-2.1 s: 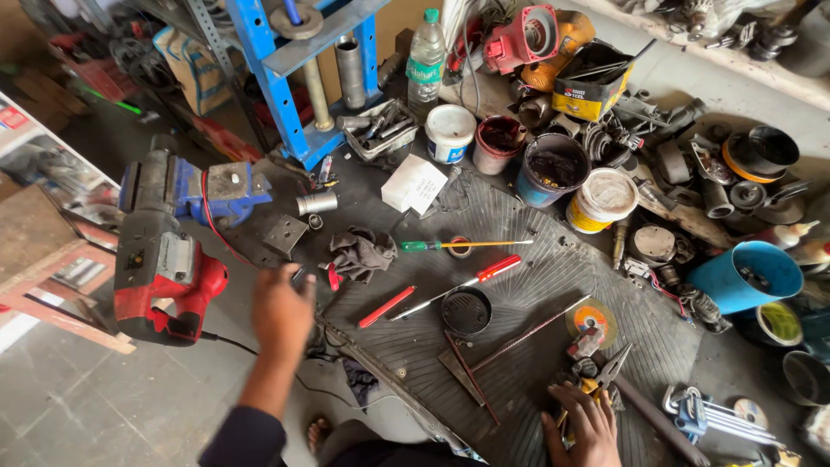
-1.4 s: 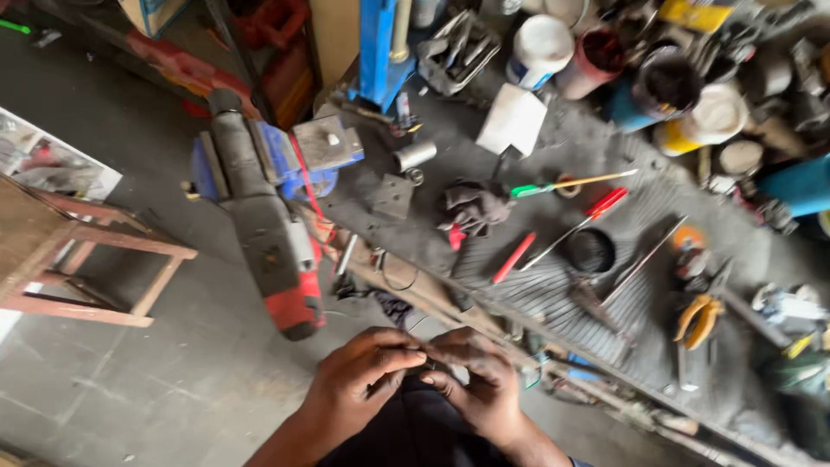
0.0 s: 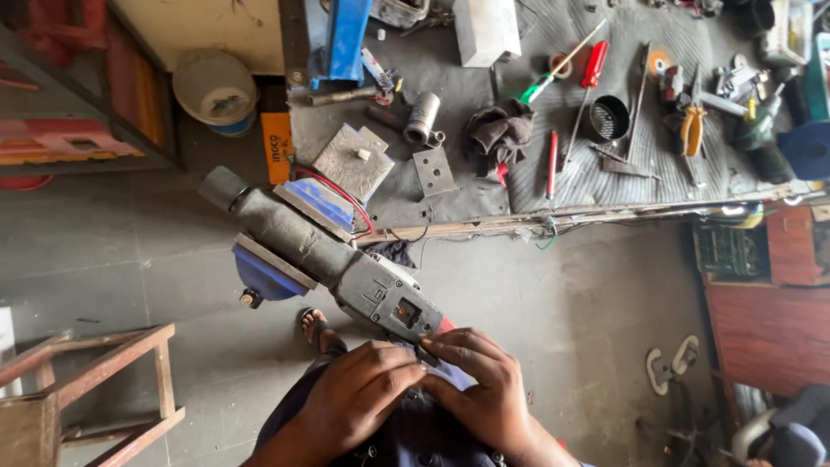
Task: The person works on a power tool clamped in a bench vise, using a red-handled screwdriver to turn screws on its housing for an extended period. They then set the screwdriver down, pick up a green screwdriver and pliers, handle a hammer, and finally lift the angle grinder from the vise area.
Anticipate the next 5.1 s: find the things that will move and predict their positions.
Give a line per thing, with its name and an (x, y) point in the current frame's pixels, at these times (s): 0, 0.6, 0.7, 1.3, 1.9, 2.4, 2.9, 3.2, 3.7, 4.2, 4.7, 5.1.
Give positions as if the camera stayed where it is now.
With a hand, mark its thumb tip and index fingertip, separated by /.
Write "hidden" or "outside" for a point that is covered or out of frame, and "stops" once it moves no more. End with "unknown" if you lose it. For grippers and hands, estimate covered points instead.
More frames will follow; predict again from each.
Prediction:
small hammer with red head: (713, 100) (713, 100) (713, 100) (713, 100) (713, 100) (713, 100) (713, 100) (713, 100) (713, 100) (713, 100) (713, 100) (744, 38)
small black plastic cover: (425, 355) (422, 317) (417, 314) (406, 310) stops
left hand: (409, 382)/(418, 364) (341, 349)/(350, 342) (338, 351)/(348, 344) (344, 352)/(349, 347) (325, 360)/(329, 357) (362, 346)/(368, 330) (382, 344)/(406, 301) (388, 330)/(410, 297) (378, 324)/(413, 276) (368, 320)/(387, 228) (326, 312)/(324, 256) (386, 323)/(371, 286)
right hand: (421, 380)/(428, 341) (407, 337)/(405, 309) (409, 334)/(406, 310) (406, 330)/(422, 295) (418, 320)/(429, 298) (413, 324)/(433, 298) (399, 332)/(424, 346) (402, 330)/(414, 338) (405, 336)/(429, 335) (636, 172)/(645, 154) (693, 104)/(694, 81) (743, 45)/(751, 42)

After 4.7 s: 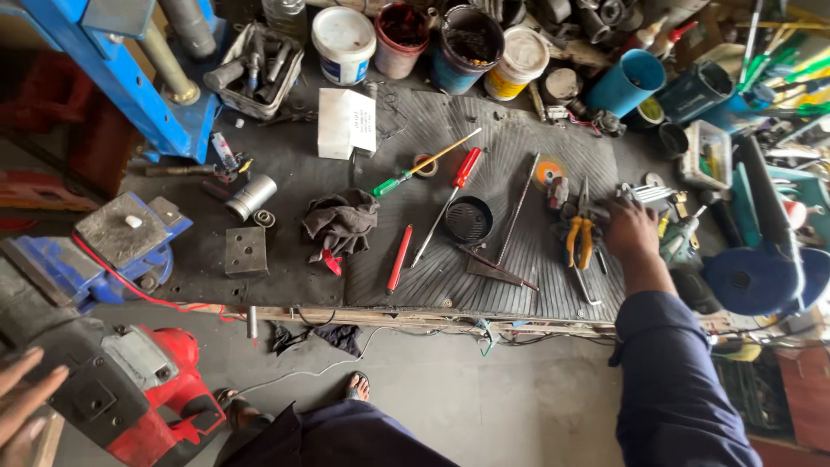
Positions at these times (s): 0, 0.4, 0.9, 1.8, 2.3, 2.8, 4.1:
small hammer with red head: (599, 211) (626, 161) (574, 234) outside outside outside (371, 353)
left hand: (87, 391)/(100, 328) (133, 416)/(119, 368) (157, 407)/(128, 364) outside outside outside (327, 394)/(325, 344)
right hand: (598, 220)/(598, 198) (639, 168)/(649, 166) (557, 267)/(551, 268) outside/(176, 415) outside/(167, 423) outside/(166, 419) (353, 418)/(348, 373)

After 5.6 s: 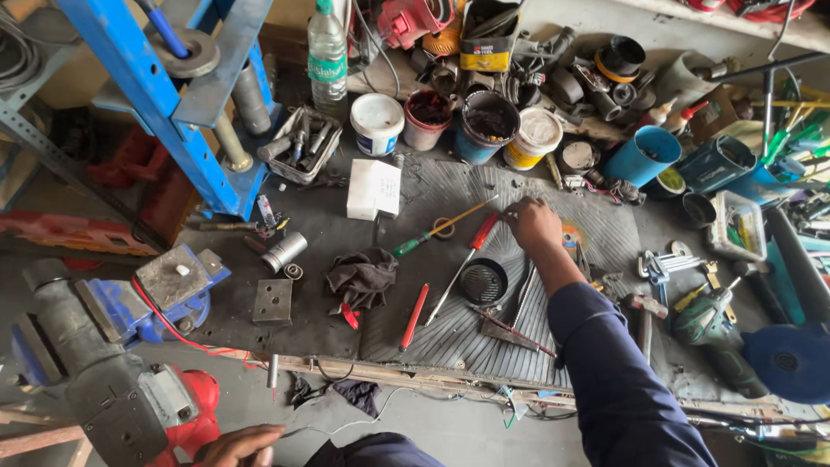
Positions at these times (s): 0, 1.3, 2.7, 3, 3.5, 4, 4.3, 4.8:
long red-handled screwdriver: (468, 257) (466, 260) (462, 233) (377, 293) (225, 451) (165, 445) (158, 442) outside
left hand: (286, 432)/(288, 417) (162, 446)/(161, 428) (115, 451)/(109, 442) (105, 464)/(107, 447) (80, 458)/(89, 431) (106, 451)/(101, 432) (113, 452)/(107, 435) outside
right hand: (502, 218)/(503, 212) (424, 298)/(455, 303) (383, 318)/(391, 292) (267, 378)/(277, 355) (140, 460)/(133, 444) (117, 460)/(116, 444) (115, 460)/(115, 443) outside/(163, 439)

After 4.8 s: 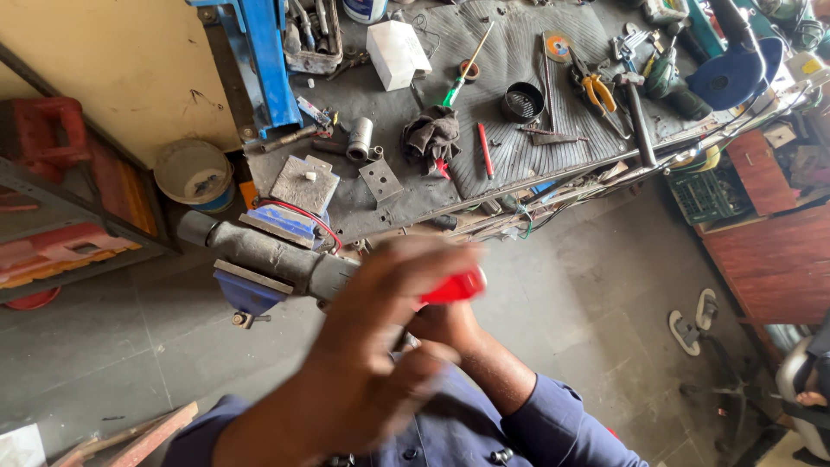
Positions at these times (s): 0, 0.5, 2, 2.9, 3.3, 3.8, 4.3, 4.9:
long red-handled screwdriver: (434, 291) (380, 237) hidden hidden (352, 322) (385, 317) (415, 54) (450, 33)
left hand: (437, 347)/(443, 267) (463, 247)/(455, 227) (502, 271)/(485, 282) (469, 355)/(441, 351) (404, 359)/(403, 349) (475, 302)/(481, 290) (458, 89)/(460, 56) (206, 338)/(196, 331)
right hand: (391, 313)/(394, 286) (404, 321)/(406, 271) (388, 322)/(390, 292) (384, 340)/(399, 295) (388, 339)/(396, 286) (403, 344)/(400, 297) (408, 347)/(396, 307) (410, 345)/(392, 293)

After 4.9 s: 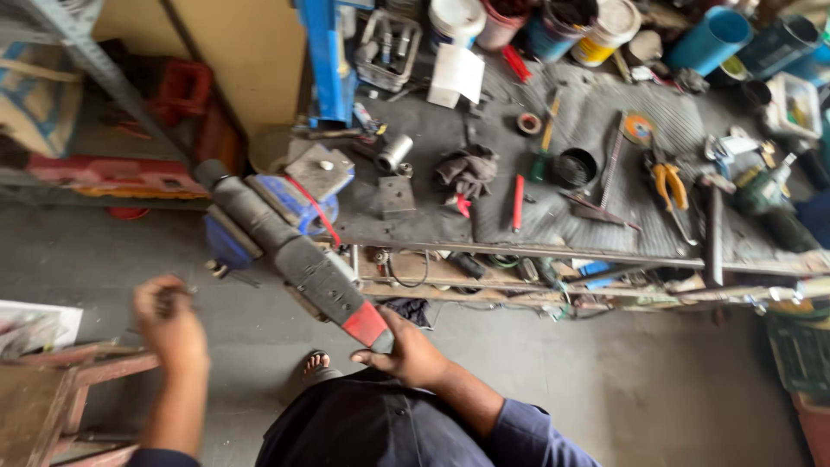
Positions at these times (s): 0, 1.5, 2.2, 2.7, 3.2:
thin black power cord: hidden (466, 402) (472, 363) (498, 338) (498, 338)
left hand: (183, 277)/(175, 267) (487, 400)/(489, 384) (468, 406)/(476, 383) unknown
right hand: (357, 365)/(365, 309) (572, 400)/(558, 409) (525, 376)/(513, 364) (709, 359)/(704, 352) outside

